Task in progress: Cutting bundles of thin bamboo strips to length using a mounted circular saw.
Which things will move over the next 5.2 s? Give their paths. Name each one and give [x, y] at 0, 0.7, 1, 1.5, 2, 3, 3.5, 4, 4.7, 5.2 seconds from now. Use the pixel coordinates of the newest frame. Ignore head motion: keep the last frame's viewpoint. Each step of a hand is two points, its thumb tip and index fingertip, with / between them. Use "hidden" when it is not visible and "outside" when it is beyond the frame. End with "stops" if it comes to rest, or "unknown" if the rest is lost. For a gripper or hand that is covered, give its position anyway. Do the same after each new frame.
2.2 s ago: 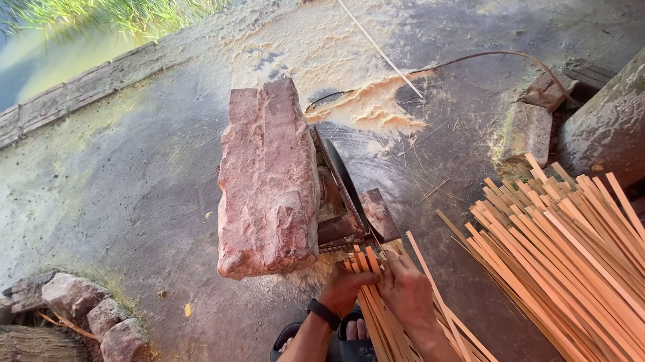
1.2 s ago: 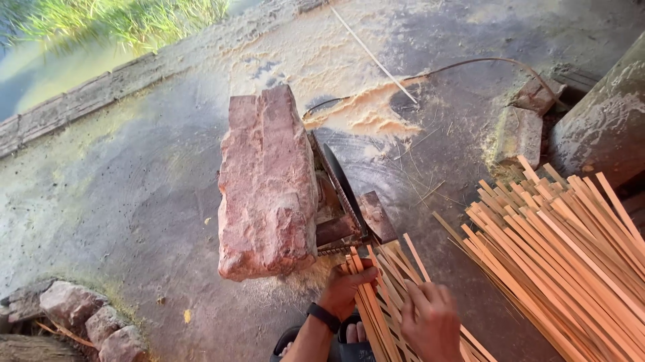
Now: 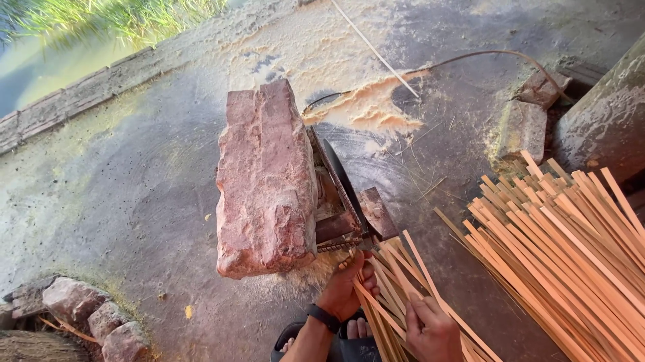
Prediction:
left hand: [359, 256]/[371, 255] [366, 254]/[365, 264] [372, 263]/[371, 259] [376, 271]/[377, 264] stops
right hand: [410, 304]/[411, 291] [399, 316]/[406, 293] [406, 320]/[406, 312] [390, 277]/[392, 263] [399, 306]/[399, 293] [408, 305]/[411, 291] [385, 267]/[386, 260] [398, 293]/[399, 278] [399, 301]/[402, 287] [397, 283]/[398, 273]

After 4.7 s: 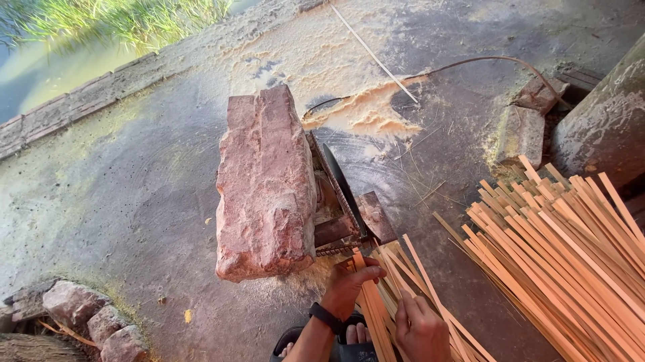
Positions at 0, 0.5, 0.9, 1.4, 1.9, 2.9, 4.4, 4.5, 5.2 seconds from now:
bundle of thin bamboo strips: [395, 312] [394, 313] [396, 310] [393, 313] [396, 315] [400, 316] [406, 317] stops
right hand: [400, 301]/[403, 287] [397, 283]/[398, 274] [401, 294]/[402, 281] [400, 295]/[405, 279] [391, 275]/[392, 264] [393, 280]/[394, 272] [392, 273]/[393, 261] stops

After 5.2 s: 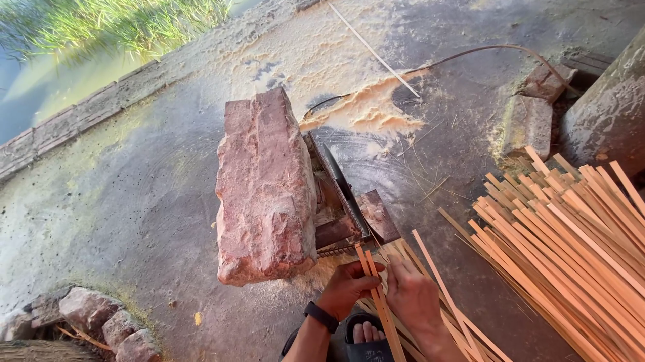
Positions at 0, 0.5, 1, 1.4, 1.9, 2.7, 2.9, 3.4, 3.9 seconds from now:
bundle of thin bamboo strips: [409, 314] [411, 306] [410, 307] [409, 304] [409, 304] [423, 317] [431, 328] [414, 342] outside
left hand: [377, 278]/[382, 268] [378, 271]/[383, 268] [379, 273]/[380, 273] [378, 270]/[383, 266] [374, 270]/[382, 265] [375, 283]/[378, 284] [375, 288]/[377, 291] [384, 342]/[383, 339] outside
right hand: [389, 270]/[391, 258] [405, 305]/[406, 291] [405, 290]/[405, 277] [398, 292]/[399, 279] [403, 299]/[409, 283] [426, 338]/[448, 305] outside/[478, 331] outside outside

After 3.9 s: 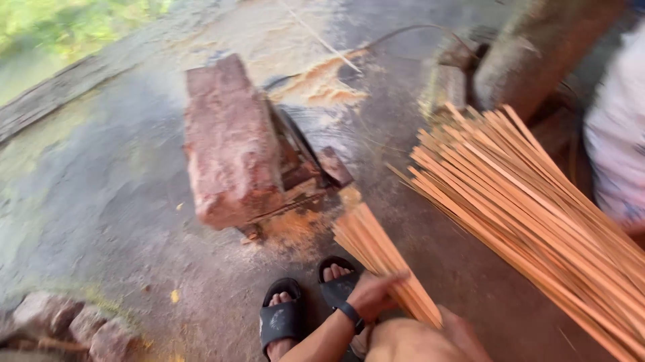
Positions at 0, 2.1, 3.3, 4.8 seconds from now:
bundle of thin bamboo strips: hidden hidden [546, 251] [507, 261]
left hand: [402, 270]/[396, 269] [415, 243]/[418, 230] [362, 296]/[354, 289] [501, 244]/[488, 223]

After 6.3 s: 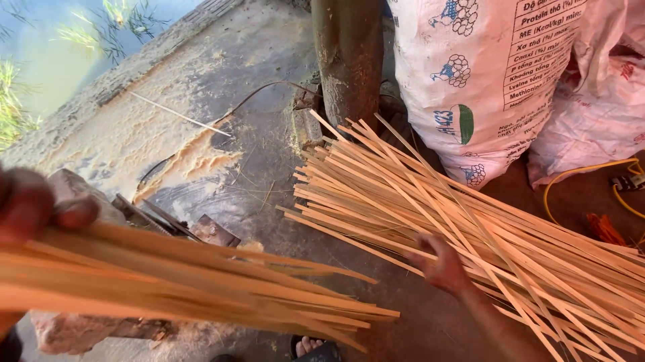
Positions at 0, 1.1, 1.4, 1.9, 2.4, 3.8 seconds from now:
bundle of thin bamboo strips: [131, 277] [452, 193] [454, 209] [297, 335] [290, 320] [282, 284]
left hand: outside [486, 274]/[460, 194] [473, 289]/[452, 231] [212, 283]/[244, 246] [256, 281]/[270, 273] [235, 269]/[257, 257]
right hand: [408, 257]/[416, 239] [351, 292]/[377, 235] [348, 288]/[363, 251] unknown

